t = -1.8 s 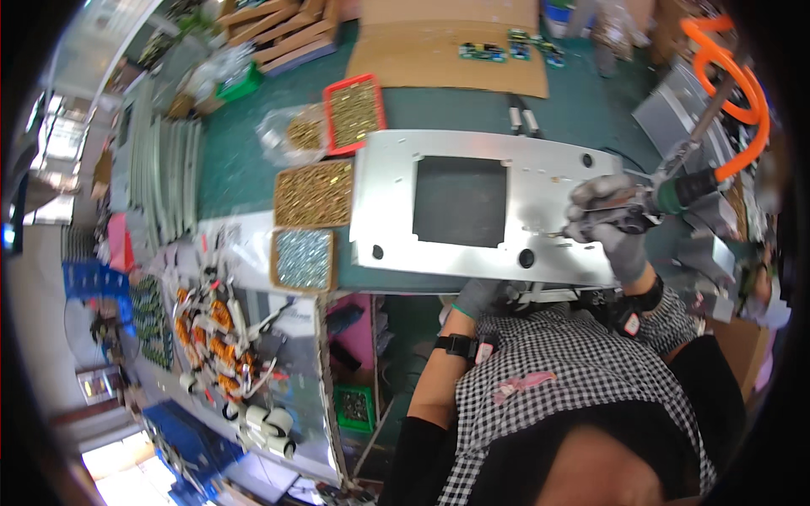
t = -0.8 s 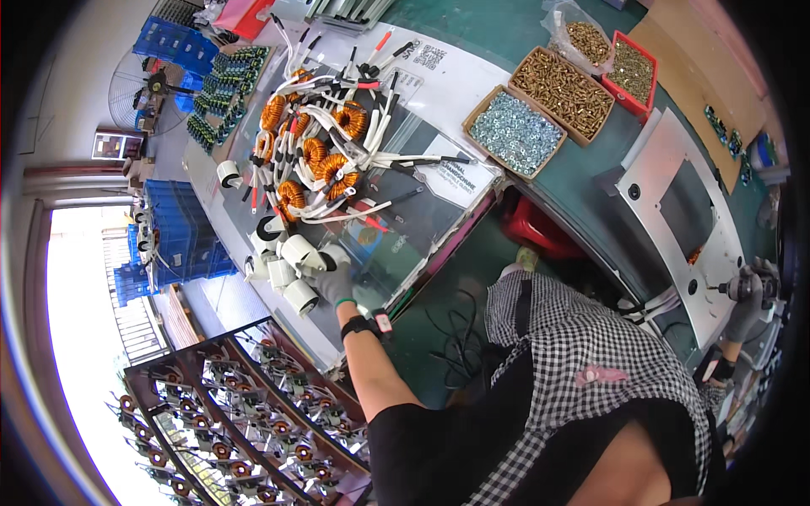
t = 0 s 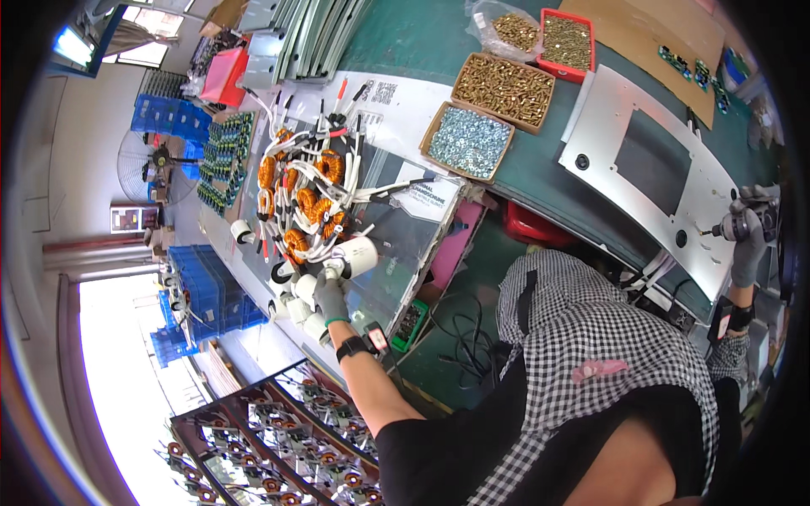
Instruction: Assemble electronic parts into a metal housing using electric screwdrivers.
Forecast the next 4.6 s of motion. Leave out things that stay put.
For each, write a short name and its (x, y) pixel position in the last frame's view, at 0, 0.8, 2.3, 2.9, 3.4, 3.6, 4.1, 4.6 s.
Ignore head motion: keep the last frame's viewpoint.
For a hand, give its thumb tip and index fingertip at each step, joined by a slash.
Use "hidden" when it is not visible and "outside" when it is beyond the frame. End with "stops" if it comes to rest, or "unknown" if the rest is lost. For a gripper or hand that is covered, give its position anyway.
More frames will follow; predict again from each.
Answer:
silver pneumatic screwdriver with green collar: (742, 225) (765, 244) (763, 242) hidden hidden hidden hidden hidden
white cylindrical capacitor: (354, 258) (726, 199) (726, 203) (726, 203) (726, 203) (726, 203) (719, 219) (715, 222)
left hand: (327, 269)/(331, 266) (686, 160)/(685, 161) (495, 39)/(495, 37) (700, 124)/(694, 137) (726, 152)/(718, 177) (725, 153)/(714, 178) (696, 248)/(704, 187) (692, 244)/(701, 187)
right hand: (749, 209)/(754, 184) (746, 238)/(757, 211) (742, 224)/(754, 208) unknown

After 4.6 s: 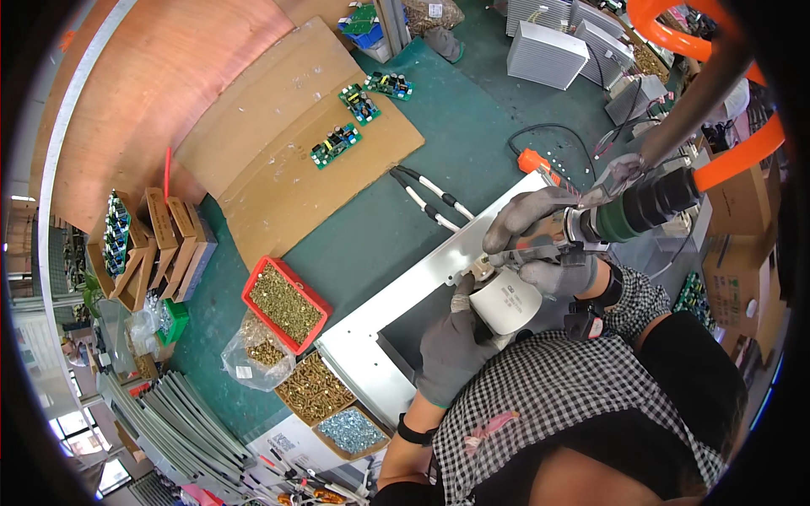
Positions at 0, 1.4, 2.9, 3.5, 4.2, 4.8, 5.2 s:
silver pneumatic screwdriver with green collar: (566, 231) (526, 247) (590, 336) (581, 358) (536, 346) (529, 360) (609, 382)
left hand: (508, 331)/(463, 280) (485, 322)/(455, 304) (442, 354)/(452, 327) (463, 331)/(471, 313) (451, 331)/(445, 314) (402, 292)/(403, 263) (396, 219)/(397, 199)
right hand: (522, 274)/(507, 228) (486, 265)/(483, 238) (541, 387)/(530, 358) (525, 371)/(521, 351) (494, 322)/(491, 309) (501, 346)/(487, 333) (566, 341)/(564, 292)

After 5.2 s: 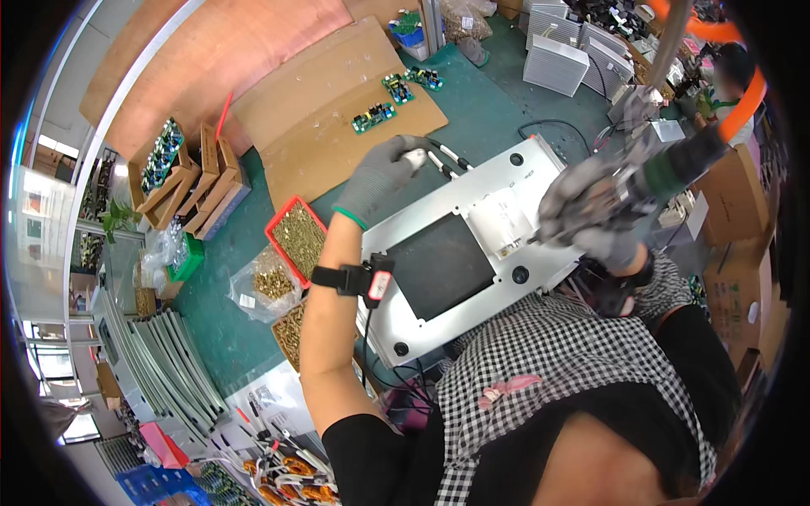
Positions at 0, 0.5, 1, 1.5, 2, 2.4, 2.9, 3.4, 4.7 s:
silver pneumatic screwdriver with green collar: (607, 202) (540, 18) (552, 36) (444, 185) stops
green circuit board: (373, 118) (382, 123) (411, 142) (532, 225) (529, 225) (524, 202) stops
orange electric screwdriver: (565, 167) (565, 167) (565, 167) (565, 167) (540, 165) (604, 146) (748, 233) (754, 258) (778, 251)
left hand: (420, 156)/(423, 146) (378, 134)/(368, 117) (413, 159)/(414, 126) (532, 218)/(564, 208) (539, 218)/(566, 175) (301, 315)/(295, 303) (301, 249)/(293, 236) (346, 142)/(345, 135) (521, 245)/(533, 253)
right hand: (569, 236)/(560, 181) (555, 113)/(551, 88) (515, 107)/(514, 83) (592, 160)/(589, 150) (548, 176)/(547, 158) (607, 157)/(586, 147) (736, 261)/(728, 194) (726, 295)/(735, 226) (744, 276)/(775, 200)

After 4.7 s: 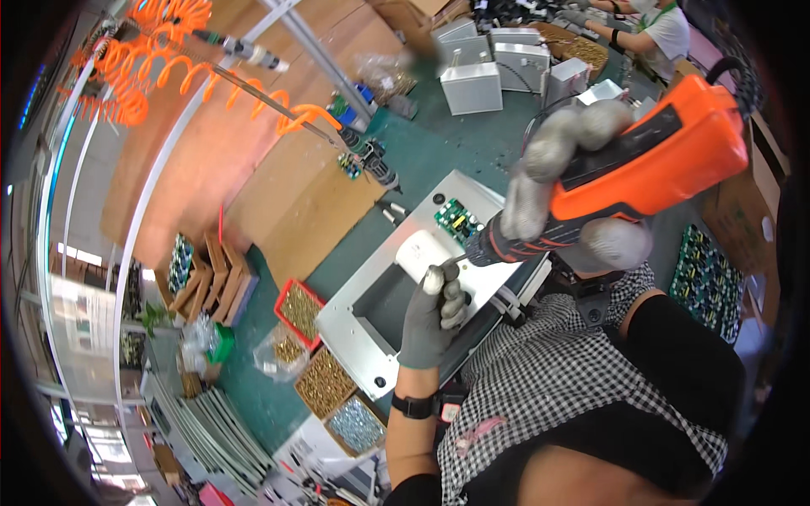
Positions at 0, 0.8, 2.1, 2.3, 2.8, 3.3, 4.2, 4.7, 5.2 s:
green circuit board: (459, 221) (459, 221) (476, 255) (479, 256) (485, 256) (489, 257) (445, 237) stops
orange electric screwdriver: (614, 177) (595, 133) (528, 118) (528, 135) (511, 140) (450, 161) (485, 157) (511, 163) (521, 162)
left hand: (426, 270)/(449, 272) (450, 244)/(467, 258) (483, 261)/(483, 248) (490, 264)/(483, 256) (496, 265)/(488, 260) (486, 275)/(490, 255) (403, 289)/(445, 262) (446, 292)/(454, 273) (454, 288)/(449, 281)
right hand: (575, 233)/(563, 126) (586, 208)/(561, 97) (488, 164)/(472, 108) (486, 179)/(470, 131) (471, 184)/(453, 140) (439, 197)/(414, 142) (479, 217)/(421, 126) (517, 220)/(458, 124) (523, 226)/(466, 120)

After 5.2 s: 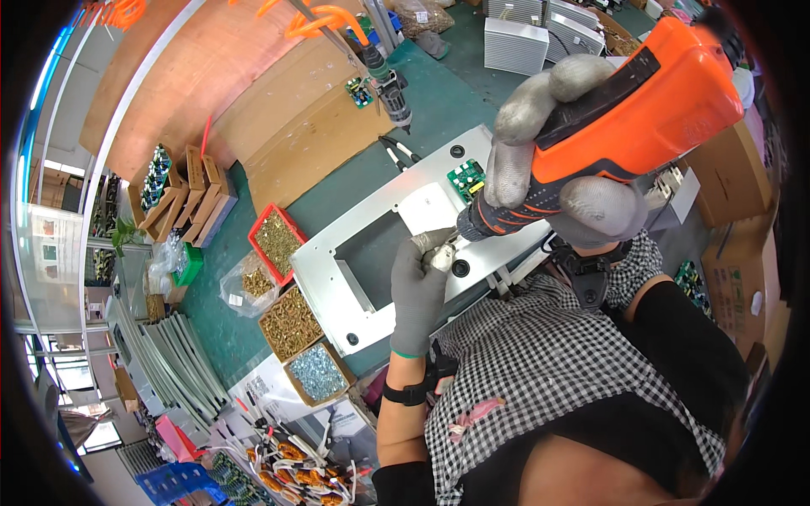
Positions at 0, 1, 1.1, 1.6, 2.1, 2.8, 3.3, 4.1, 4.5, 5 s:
orange electric screwdriver: (614, 130) (534, 154) (521, 160) (491, 189) (562, 176) (574, 161) (585, 147) (579, 145) (553, 141) (536, 162)
left hand: (449, 248)/(444, 239) (486, 252)/(472, 227) (484, 256)/(471, 230) (442, 260)/(453, 248) (443, 253)/(462, 237) (455, 254)/(478, 249) (478, 244)/(471, 229) (477, 241)/(475, 222) (451, 267)/(456, 246) (455, 263)/(459, 254)
right hand: (580, 202)/(558, 60) (493, 192)/(489, 134) (485, 207)/(477, 149) (468, 231)/(442, 183) (513, 240)/(496, 152) (515, 205)/(516, 135) (529, 193)/(527, 115) (522, 191)/(521, 118) (510, 184)/(506, 124) (502, 215)/(482, 172)

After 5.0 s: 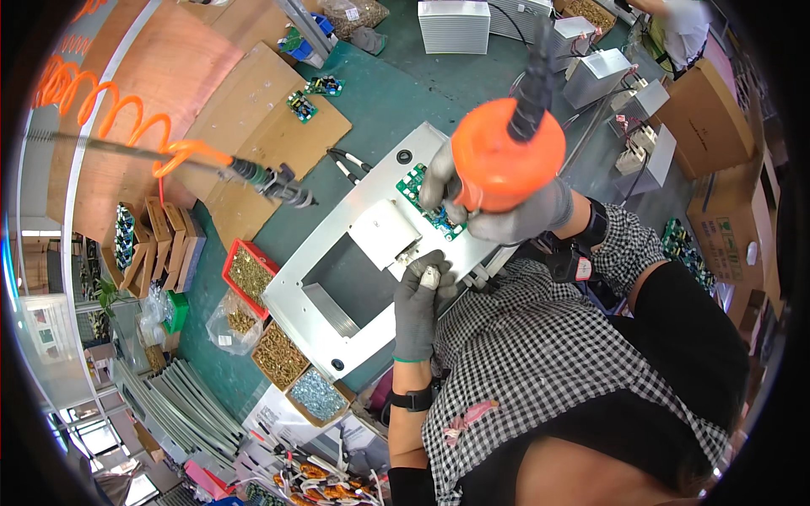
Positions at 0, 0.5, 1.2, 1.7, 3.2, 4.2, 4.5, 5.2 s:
orange electric screwdriver: (504, 162) (514, 142) (467, 135) (499, 133) (534, 167) (362, 115) (427, 35) (498, 93)
left hand: (433, 268)/(437, 256) (431, 254)/(437, 239) (428, 246)/(446, 236) (424, 245)/(441, 238) (417, 253)/(441, 252) (438, 265)/(458, 252) (436, 267)/(452, 251) (396, 297)/(418, 284)
right hand: (472, 224)/(443, 186) (470, 198)/(455, 142) (445, 185)/(427, 132) (460, 172)/(457, 117) (463, 240)/(455, 153) (360, 173)/(332, 125) (395, 98)/(377, 42) (612, 89)/(625, 64)

